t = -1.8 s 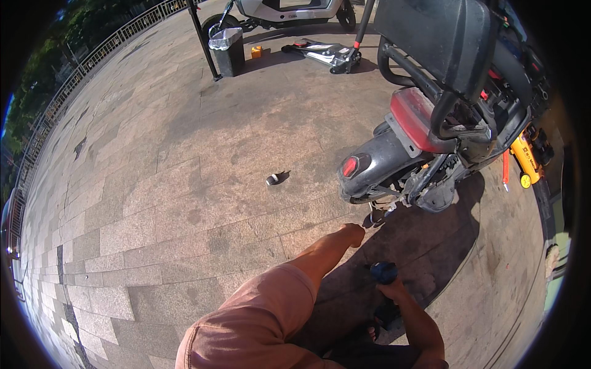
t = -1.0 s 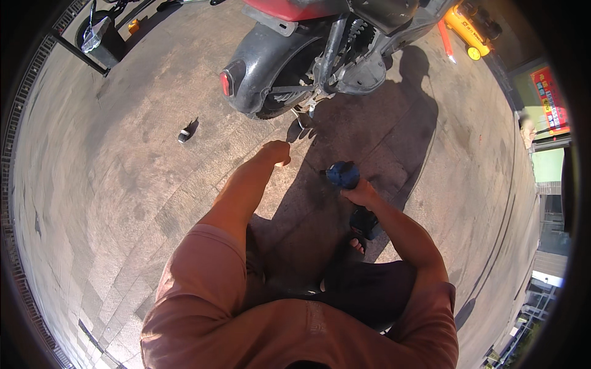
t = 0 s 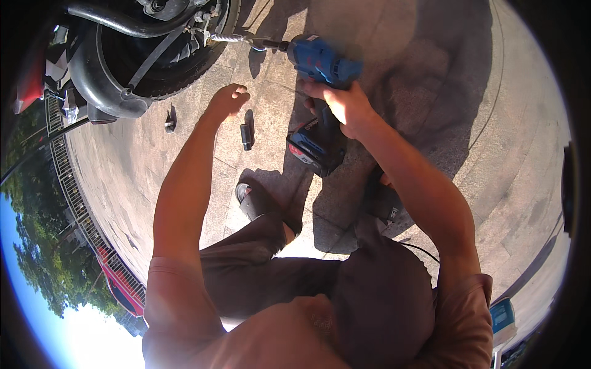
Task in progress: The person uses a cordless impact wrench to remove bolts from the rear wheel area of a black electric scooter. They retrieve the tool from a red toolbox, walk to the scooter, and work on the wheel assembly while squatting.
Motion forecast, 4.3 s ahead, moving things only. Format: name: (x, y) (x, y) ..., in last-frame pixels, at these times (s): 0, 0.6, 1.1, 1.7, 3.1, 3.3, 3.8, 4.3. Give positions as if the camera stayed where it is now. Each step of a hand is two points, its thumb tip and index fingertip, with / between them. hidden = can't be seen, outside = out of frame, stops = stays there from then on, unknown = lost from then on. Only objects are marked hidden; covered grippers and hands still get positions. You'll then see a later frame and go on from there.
blue cordless impact wrench: (323, 72) (326, 54) (329, 65) (183, 156) (121, 81) (124, 50) (149, 23) (149, 25)
left hand: (248, 96)/(244, 91) (235, 85)/(235, 79) (234, 116)/(232, 109) (202, 191)/(205, 173) (114, 97)/(121, 85) (116, 67)/(128, 56) (137, 34)/(150, 33) (139, 41)/(153, 33)
right hand: (308, 86)/(309, 83) (307, 70)/(304, 63) (313, 81)/(308, 73) (196, 172)/(186, 132) (121, 88)/(138, 77) (133, 80)/(145, 69) (104, 31)/(117, 14) (88, 68)/(102, 49)

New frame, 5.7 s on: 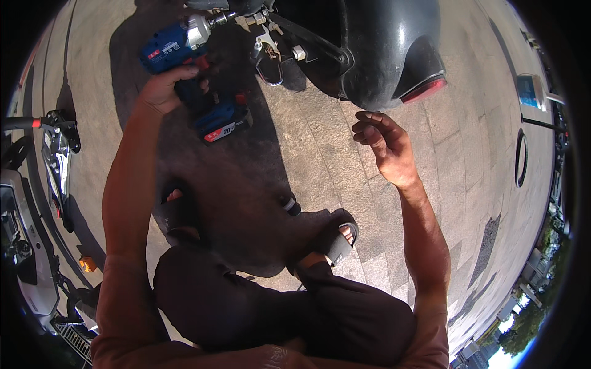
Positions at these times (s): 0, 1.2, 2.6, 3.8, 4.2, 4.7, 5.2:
blue cordless impact wrench: (175, 52) (177, 59) (165, 109) (185, 69) (181, 79) (169, 121) (176, 98)
left hand: (196, 68)/(206, 55) (201, 79)/(203, 64) (184, 131)/(193, 114) (214, 90)/(215, 76) (204, 102)/(210, 83) (185, 130)/(190, 122) (193, 111)/(200, 102)
right hand: (365, 131)/(358, 118) (343, 123)/(333, 118) (302, 121)/(294, 119) (305, 110)/(296, 106) (315, 101)/(314, 83) (287, 119)/(281, 112) (303, 104)/(297, 97)

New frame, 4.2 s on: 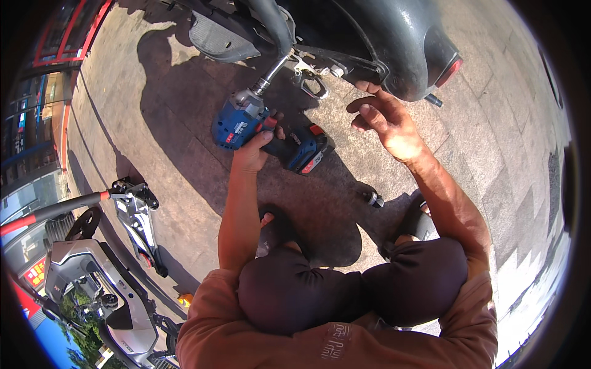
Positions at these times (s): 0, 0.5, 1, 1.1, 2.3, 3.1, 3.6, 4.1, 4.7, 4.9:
blue cordless impact wrench: (241, 123) (241, 160) (242, 139) (244, 125) (258, 105) (262, 110) (269, 100) (274, 102) stops
left hand: (270, 136)/(268, 118) (259, 162)/(261, 154) (263, 146)/(265, 135) (265, 131)/(267, 120) (280, 112)/(282, 103) (282, 119)/(284, 110) (292, 109)/(292, 103) (298, 112)/(296, 104) stops
right hand: (365, 107)/(357, 90) (347, 128)/(339, 123) (356, 112)/(347, 106) (358, 110)/(350, 106) (369, 125)/(364, 123) (347, 125)/(345, 121) (361, 123)/(358, 119) (365, 121)/(360, 116) stops

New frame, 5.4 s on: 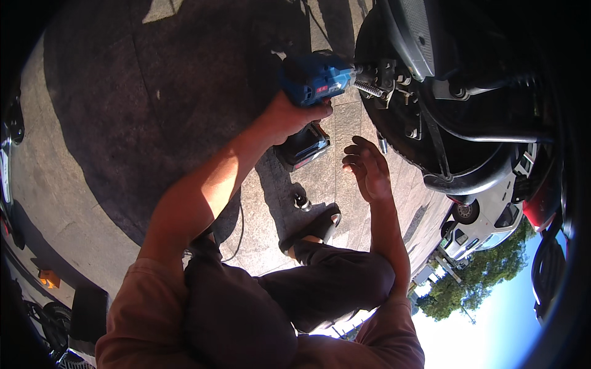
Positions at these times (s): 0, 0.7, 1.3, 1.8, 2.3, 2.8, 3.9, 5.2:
blue cordless impact wrench: (316, 81) (312, 77) (297, 76) (223, 111) (202, 105) (204, 115) stops
left hand: (332, 112)/(327, 99) (326, 109)/(322, 94) (311, 110)/(309, 94) (245, 129)/(243, 118) (224, 119)/(227, 115) (264, 102)/(253, 101) (371, 21)/(378, 26) (368, 54)/(372, 59)
right hand: (365, 150)/(354, 140) (366, 149)/(354, 139) (370, 155)/(359, 144) (345, 153)/(335, 144) (347, 161)/(336, 150) (352, 166)/(341, 155) (365, 168)/(353, 158) (365, 165)/(354, 155)

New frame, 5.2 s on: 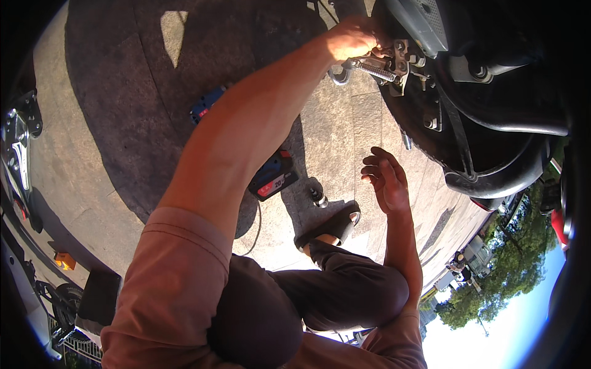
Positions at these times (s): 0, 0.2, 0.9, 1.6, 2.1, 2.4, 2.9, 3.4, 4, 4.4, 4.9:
left hand: (384, 41)/(389, 45) (384, 37)/(389, 42) (388, 34)/(389, 35) (389, 34)/(392, 34) (390, 31)/(395, 29) (383, 29)/(390, 29) (366, 35)/(366, 30) (381, 42)/(381, 47) (384, 40)/(381, 45) stops

